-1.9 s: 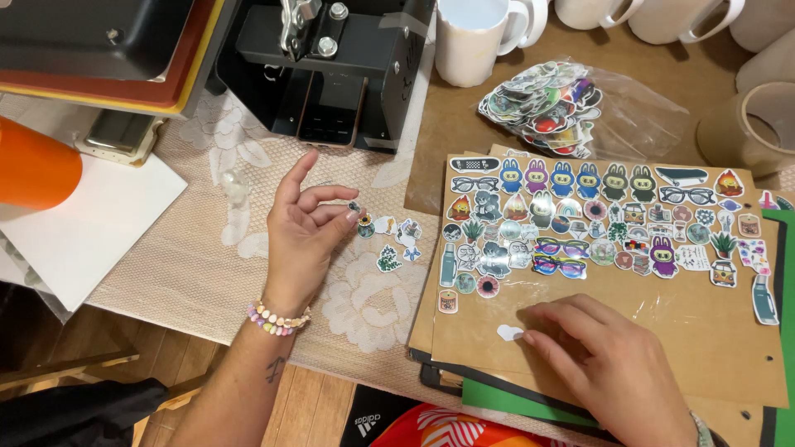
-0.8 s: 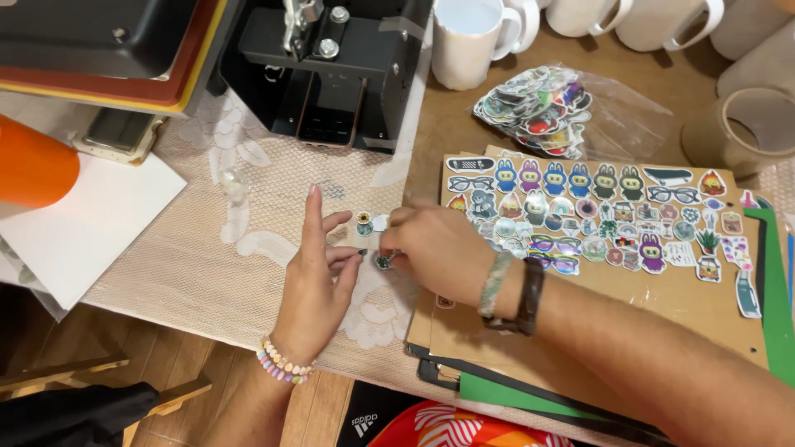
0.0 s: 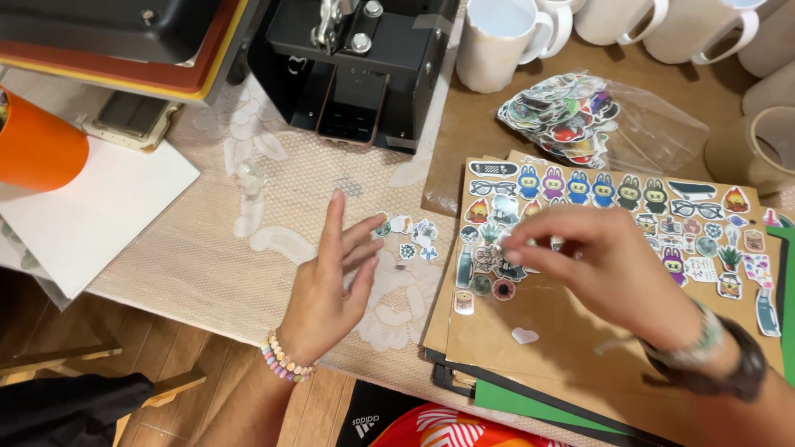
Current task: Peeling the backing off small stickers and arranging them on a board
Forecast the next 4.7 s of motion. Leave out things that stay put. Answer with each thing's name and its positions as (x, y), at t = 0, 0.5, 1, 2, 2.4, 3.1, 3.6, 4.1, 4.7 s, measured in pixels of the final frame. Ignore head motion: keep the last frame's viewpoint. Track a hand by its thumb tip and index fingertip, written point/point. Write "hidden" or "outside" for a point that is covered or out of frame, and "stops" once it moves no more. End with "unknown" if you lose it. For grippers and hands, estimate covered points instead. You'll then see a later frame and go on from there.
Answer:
green leafy plant sticker: (501, 247) (558, 389) (593, 396) (604, 423) (601, 415) (588, 394) (584, 398) (637, 394) (750, 294)
left hand: (372, 262)/(338, 196) (512, 383)/(492, 401) (534, 428)/(541, 419) (580, 415)/(528, 404) (578, 408)/(524, 397) (549, 392)/(545, 402) (553, 392)/(559, 380) (611, 396)/(579, 274) (696, 329)/outside
right hand: (508, 257)/(504, 251) (588, 426)/(562, 397) (624, 418)/(582, 394) (622, 426)/(580, 414) (583, 409)/(580, 404) (574, 399)/(578, 391) (583, 405)/(587, 396) (625, 395)/(632, 399) (752, 290)/(738, 297)

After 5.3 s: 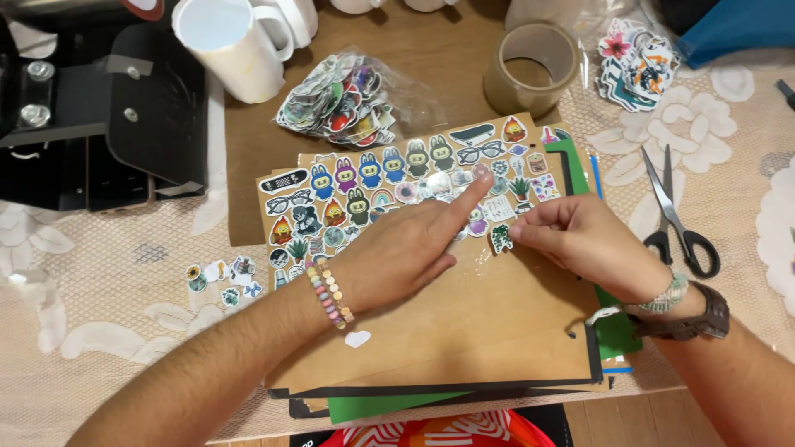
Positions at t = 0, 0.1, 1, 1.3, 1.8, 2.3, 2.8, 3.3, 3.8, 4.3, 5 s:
green leafy plant sticker: (499, 238) (499, 235) (347, 297) stops
black-handled scissors: (672, 217) (672, 217) (672, 217) (672, 217) (672, 217) (672, 217) (672, 217) (672, 217) (672, 217) (680, 224) (467, 392)
left hand: (450, 261)/(484, 175) (432, 236)/(443, 152) (318, 313)/(316, 256) (321, 313)/(319, 259) (323, 310)/(340, 276) (265, 295)/(277, 260) (365, 407)/(377, 386) (393, 387)/(389, 331) (385, 374)/(383, 339) (390, 363)/(387, 344) (427, 363)/(437, 346)
right hand: (507, 229)/(526, 253) (507, 228)/(510, 242) (357, 286)/(367, 306) (357, 281)/(371, 305) (369, 279)/(378, 291) (526, 257)/(536, 251) (394, 396)/(383, 380) (412, 390)/(408, 377) (570, 271)/(590, 254) (675, 254)/(694, 259) (459, 430)/(463, 416)

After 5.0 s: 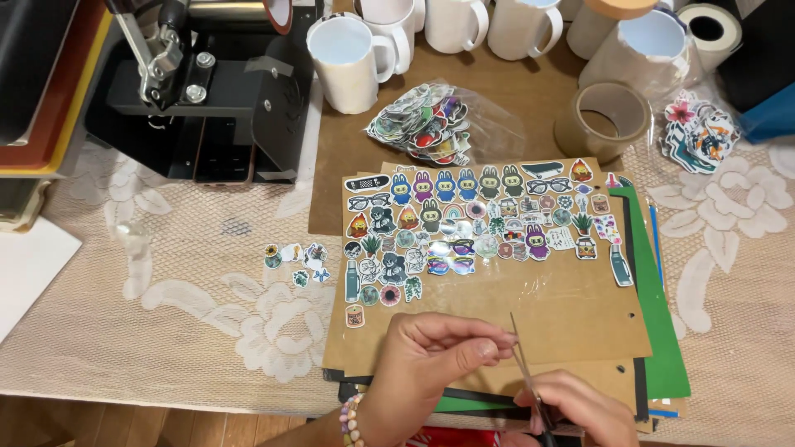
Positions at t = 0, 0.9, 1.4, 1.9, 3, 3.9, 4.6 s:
black-handled scissors: (529, 382) (531, 366) (520, 363) (740, 275) (728, 231) (728, 231) hidden
left hand: (496, 349)/(506, 337) (466, 347)/(456, 314) (462, 353)/(488, 330) (489, 283)/(528, 224) (558, 232)/(606, 174) (548, 233)/(607, 180) (419, 184)/(346, 68)
right hand: (508, 424)/(513, 412) (521, 368)/(535, 368) (568, 378)/(531, 343) (728, 316)/(745, 283) (587, 252)/(591, 239) (573, 237)/(601, 210) (655, 208)/(664, 202)

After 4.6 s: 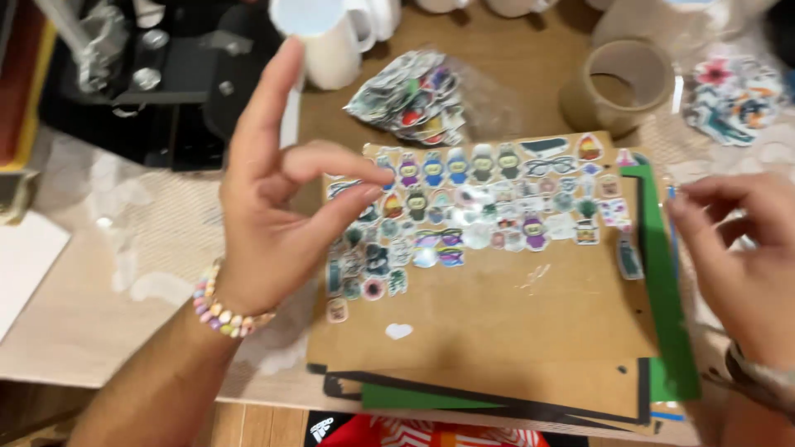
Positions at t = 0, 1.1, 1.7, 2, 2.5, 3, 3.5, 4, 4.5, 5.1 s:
small dark flower sticker: hidden (261, 278) (266, 271) (269, 338) (315, 403) (332, 399) (337, 368) (415, 335) (544, 356) (616, 241)
left hand: (386, 189)/(282, 56) (205, 269)/(138, 231) (198, 274)/(131, 239) (308, 340)/(196, 278) (352, 379)/(205, 418) (367, 374)/(220, 382) (357, 363)/(238, 290) (416, 338)/(363, 240) (527, 355)/(518, 231) (577, 280)/(633, 201)
right hand: (678, 200)/(689, 193) (283, 288)/(283, 271) (298, 268)/(288, 250) (329, 325)/(334, 321) (399, 419)/(415, 413) (401, 420)/(421, 419) (385, 366)/(398, 362) (464, 340)/(462, 319) (540, 359)/(549, 351) (617, 238)/(615, 250)

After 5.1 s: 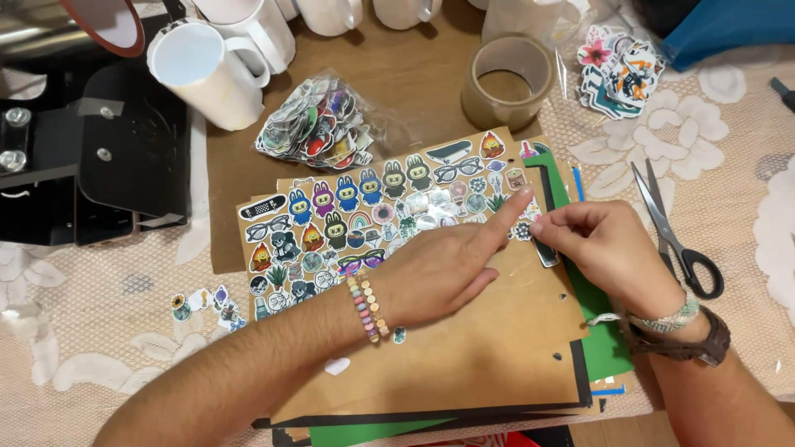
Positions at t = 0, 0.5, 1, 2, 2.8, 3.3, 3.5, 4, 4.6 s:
black-handled scissors: (667, 233) (667, 233) (667, 233) (667, 233) (680, 226) (678, 223) (703, 254) outside (391, 445)
left hand: (494, 277)/(521, 193) (517, 310)/(540, 207) (526, 296)/(532, 182) (379, 384)/(393, 345) (329, 379)/(327, 367) (324, 368)/(324, 359) (323, 366)/(322, 357) (377, 387)/(381, 372) (382, 371)/(392, 359)
right hand: (532, 225)/(534, 237) (536, 231)/(546, 238) (602, 243)/(610, 232) (408, 361)/(406, 367) (694, 280)/(704, 251) (683, 256)/(693, 215) (689, 254)/(724, 216) outside/(425, 431) outside/(433, 427)

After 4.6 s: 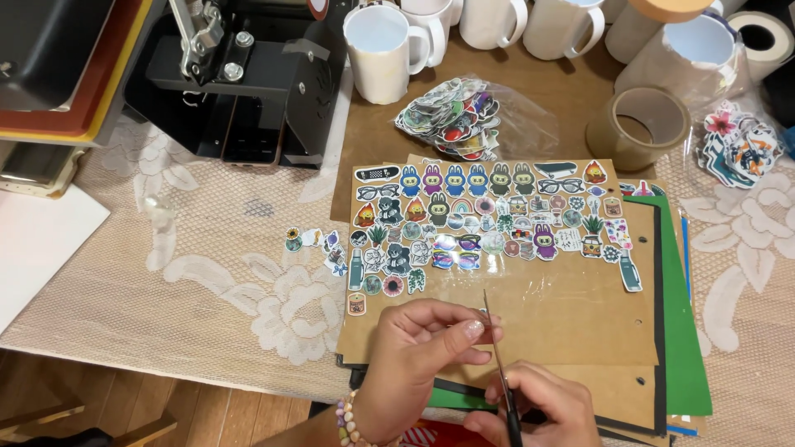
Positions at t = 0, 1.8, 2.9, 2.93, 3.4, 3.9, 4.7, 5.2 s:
tiny teal oval sticker: (481, 316) (481, 316) (438, 374) (438, 376) (448, 394) (458, 377) (456, 343) (448, 317)
black-handled scissors: (502, 376) (654, 329) stops
left hand: (480, 327)/(486, 322) (311, 307)/(308, 302) (401, 445)/(409, 362) outside/(415, 370) outside/(426, 396) outside/(421, 362) (370, 435)/(440, 348) (365, 429)/(436, 348)

